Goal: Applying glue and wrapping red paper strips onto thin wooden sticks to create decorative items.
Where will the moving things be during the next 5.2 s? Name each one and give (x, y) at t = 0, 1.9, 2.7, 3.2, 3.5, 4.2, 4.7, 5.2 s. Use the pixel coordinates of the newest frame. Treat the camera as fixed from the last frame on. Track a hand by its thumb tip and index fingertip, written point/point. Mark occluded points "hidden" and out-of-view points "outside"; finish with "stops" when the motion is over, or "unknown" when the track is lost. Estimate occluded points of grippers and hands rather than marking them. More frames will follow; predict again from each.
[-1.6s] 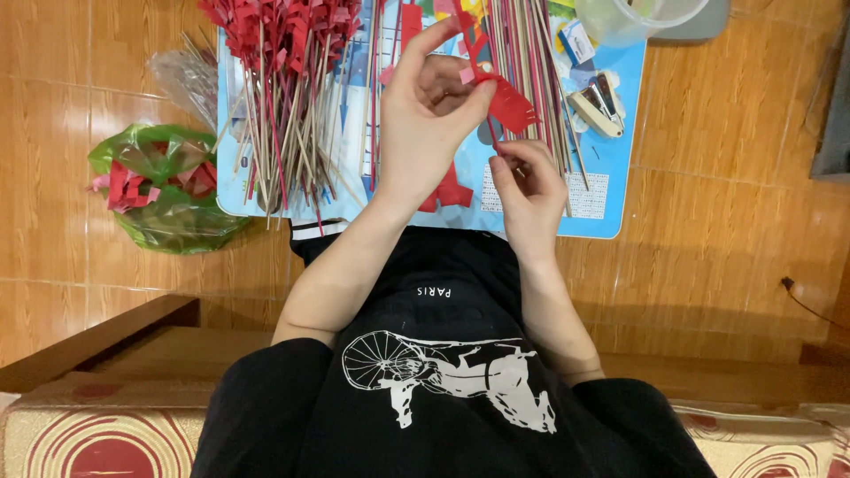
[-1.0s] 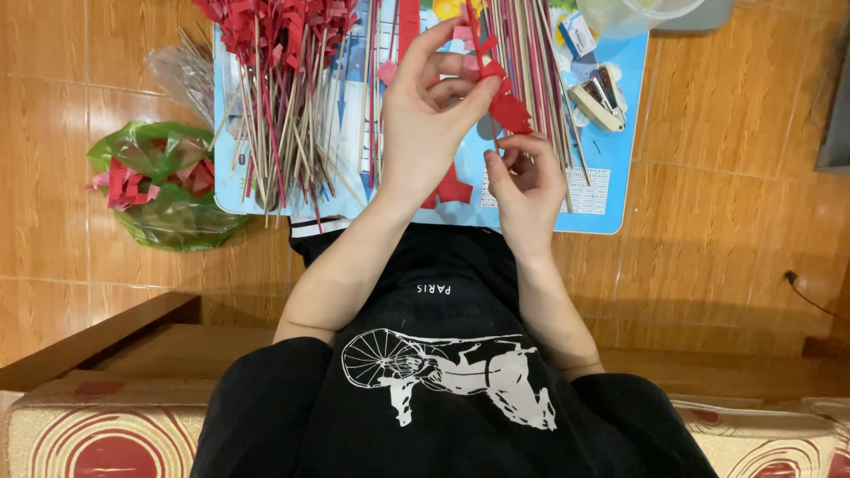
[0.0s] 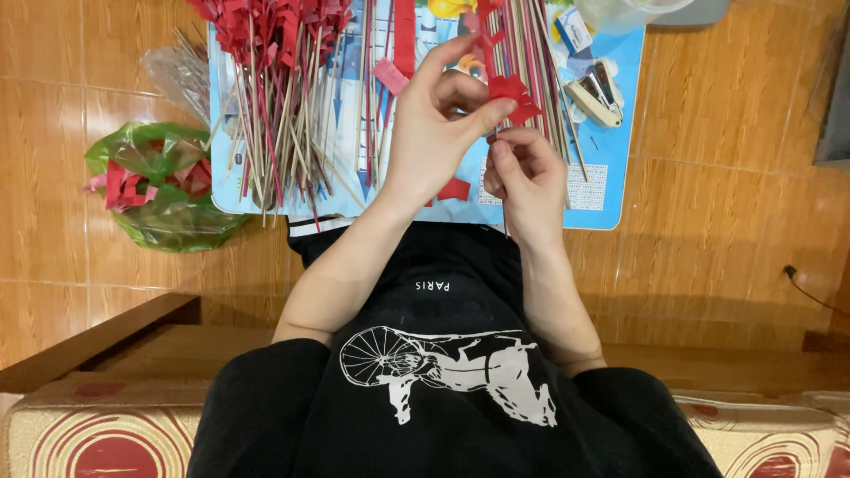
thin wooden stick with red paper fringe: (493, 96) (447, 114) (460, 123) (493, 91) (533, 74) (491, 72) (479, 68) (497, 86)
long dark wooden glue brush: hidden hidden hidden (785, 19) (756, 90) (710, 74) (680, 63) (696, 71)
left hand: (506, 109)/(478, 41) (467, 124)/(472, 117) (476, 134)/(474, 132) (503, 95)/(510, 89) (544, 84)/(552, 83) (506, 81)/(516, 73) (494, 77)/(506, 70) (504, 102)/(516, 89)

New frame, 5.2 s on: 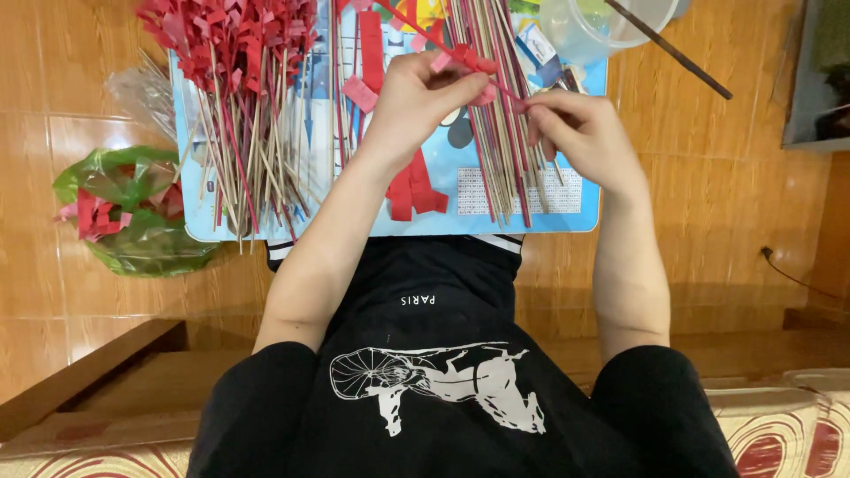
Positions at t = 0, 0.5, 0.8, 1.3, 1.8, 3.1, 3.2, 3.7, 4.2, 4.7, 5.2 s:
thin wooden stick with red paper fringe: (471, 66) (469, 61) (469, 60) (469, 56) (488, 62) (508, 89) (506, 89) (443, 86) (227, 101) hidden hidden
left hand: (479, 80)/(490, 67) (472, 69)/(475, 44) (469, 68)/(472, 33) (472, 72)/(454, 36) (484, 76)/(465, 23) (491, 110)/(485, 54) (491, 113)/(484, 55) (429, 138)/(421, 117) (243, 87)/(219, 84) (290, 112)/(282, 107) (365, 102)/(370, 80)
right hand: (535, 111)/(522, 108) (508, 111)/(508, 99) (507, 110)/(509, 100) (501, 108)/(505, 90) (479, 119)/(490, 106) (466, 168)/(469, 161) (460, 166)/(471, 160) (421, 154)/(431, 144) (453, 125)/(459, 112) (481, 103)/(492, 103) (478, 101)/(491, 102)

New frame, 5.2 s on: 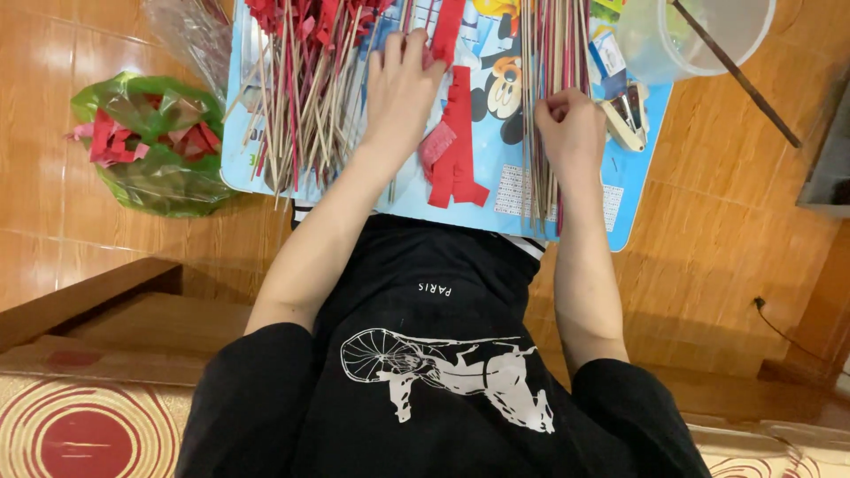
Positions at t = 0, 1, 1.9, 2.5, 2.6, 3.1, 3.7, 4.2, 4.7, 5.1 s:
long dark wooden glue brush: (730, 69) (730, 69) (726, 65) (725, 52) (725, 50) (738, 45) (797, 85) stops
thin red and tan wooden stick: hidden (563, 99) (771, 75) (844, 162) outside (732, 48) (653, 129) (617, 119) (570, 149) (573, 155)
fringed red paper strip: (445, 32) (513, 96) (494, 97) (508, 127) (510, 116) (484, 140) (560, 111) (561, 149) (562, 73) (559, 83)
left hand: (426, 84)/(436, 62) (504, 177)/(506, 141) (492, 84)/(500, 76) (492, 104)/(499, 89) (494, 107)/(503, 92) (493, 94)/(512, 80) (571, 117)/(568, 102) (576, 141)/(581, 127) (568, 58)/(577, 39) (572, 69)/(581, 47)
right hand: (536, 106)/(547, 109) (531, 105)/(527, 113) (768, 78)/(779, 69) unknown

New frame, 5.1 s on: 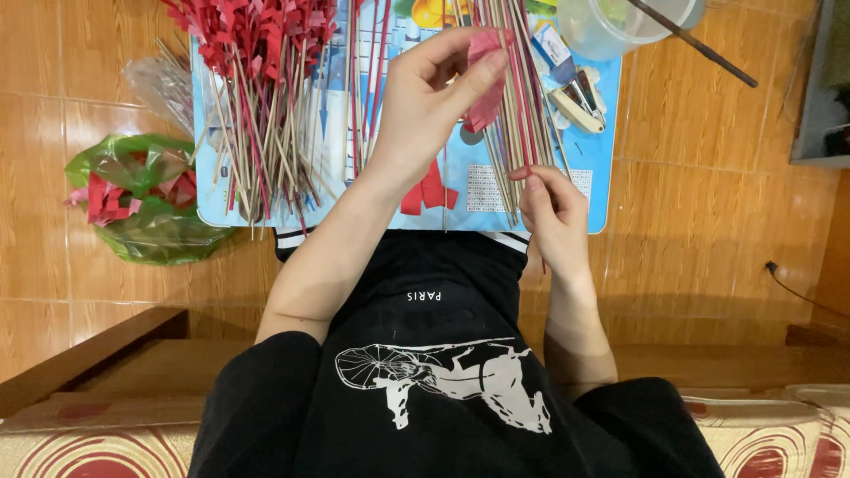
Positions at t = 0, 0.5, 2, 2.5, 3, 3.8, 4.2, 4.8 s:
thin red and tan wooden stick: (523, 143) (514, 143) (513, 147) (511, 145) (508, 141) (501, 135) stops
fringed red paper strip: (485, 77) (484, 91) (496, 90) (487, 88) (503, 92) (510, 90) (516, 100) (520, 101)
left hand: (494, 63)/(502, 41) (503, 58)/(502, 51) (494, 59)/(516, 52) (501, 68)/(514, 55) (495, 61)/(480, 41) (495, 67)/(493, 56) (506, 82)/(497, 70) (505, 75)/(500, 65)
right hand: (530, 180)/(514, 177) (521, 182)/(507, 178) (519, 179)/(512, 175) (520, 181)/(520, 174) (512, 180)/(520, 171) (504, 177)/(500, 155) (499, 179)/(501, 155) (506, 169)/(502, 148)

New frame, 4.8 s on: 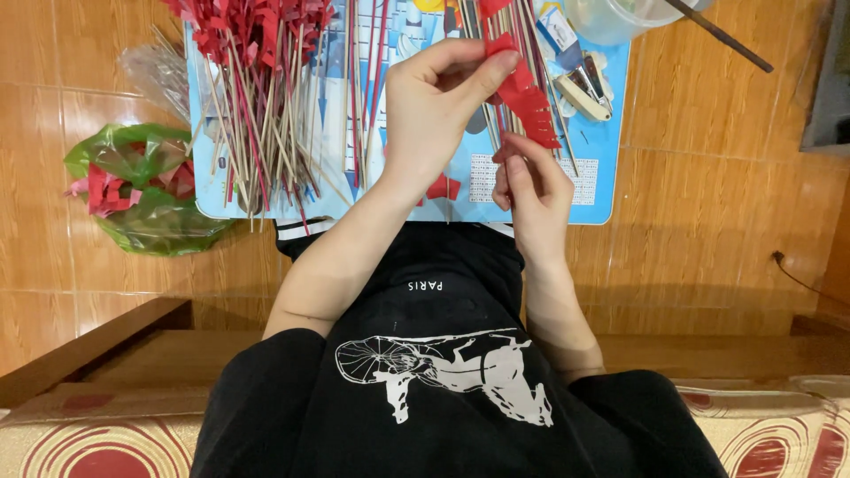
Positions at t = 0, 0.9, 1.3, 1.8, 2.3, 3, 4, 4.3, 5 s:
thin red and tan wooden stick: (503, 119) (500, 118) (505, 118) (508, 115) (509, 115) (502, 110) (505, 109) (509, 107) (512, 95)
fringed red paper strip: (522, 90) (523, 84) (524, 87) (526, 87) (531, 93) (518, 89) (520, 86) (521, 83) (503, 82)
left hand: (506, 64)/(501, 53) (512, 79)/(503, 65) (512, 79)/(504, 70) (515, 84)/(507, 77) (517, 90)/(510, 82) (504, 82)/(504, 77) (513, 96)/(509, 95) (515, 100)/(513, 99) (511, 100)/(526, 93)
right hand: (507, 160)/(503, 139) (501, 156)/(498, 147) (499, 154)/(506, 142) (502, 151)/(512, 135) (508, 150)/(514, 130) (502, 153)/(495, 147) (501, 150)/(518, 146) (511, 143)/(519, 138) (527, 133)/(541, 134)

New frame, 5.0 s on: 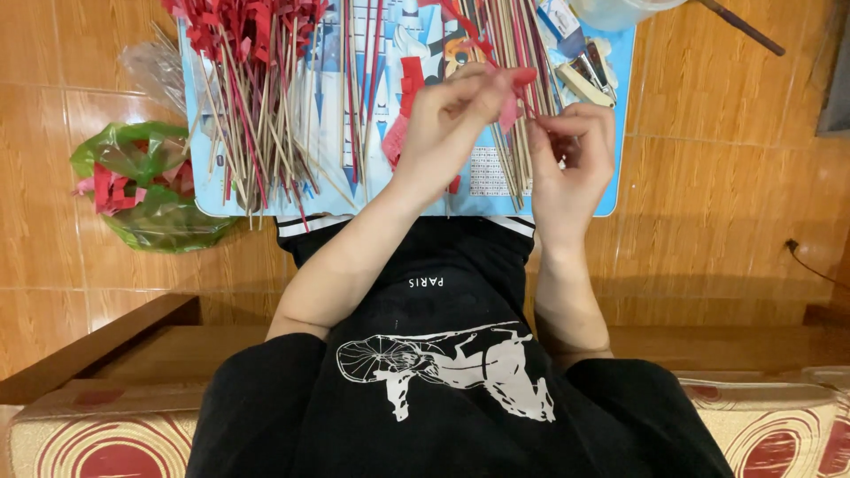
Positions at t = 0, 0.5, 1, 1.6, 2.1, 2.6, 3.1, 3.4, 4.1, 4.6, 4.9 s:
long dark wooden glue brush: (737, 23) (737, 23) (768, 30) (786, 63) (783, 76) (755, 109) (689, 166) (758, 82) (706, 47) stops
thin red and tan wooden stick: (511, 86) (506, 84) (500, 85) (503, 80) (505, 73) (511, 70) (518, 74) (502, 67) (509, 68) (514, 80) (513, 75)
fringed red paper strip: (502, 73) (473, 60) (451, 61) (462, 54) (465, 48) (474, 46) (478, 50) (464, 46) (464, 42) (477, 42) (478, 36)
left hand: (511, 92)/(525, 84) (500, 85)/(506, 81) (487, 86)/(492, 69) (492, 79)/(501, 61) (493, 66)/(500, 53) (501, 67)/(507, 54) (505, 68)/(513, 58) (486, 64)/(494, 45) (491, 65)/(488, 27) (485, 65)/(482, 32) (489, 66)/(490, 29)
right hand: (528, 125)/(542, 126) (546, 113)/(557, 110) (756, 4)/outside (832, 81)/(804, 76) (840, 96)/(812, 96) outside/(826, 161) (733, 172)/(711, 171) (826, 129)/(798, 123) (663, 71)/(629, 96) (581, 144)/(568, 133) (576, 140)/(573, 127)

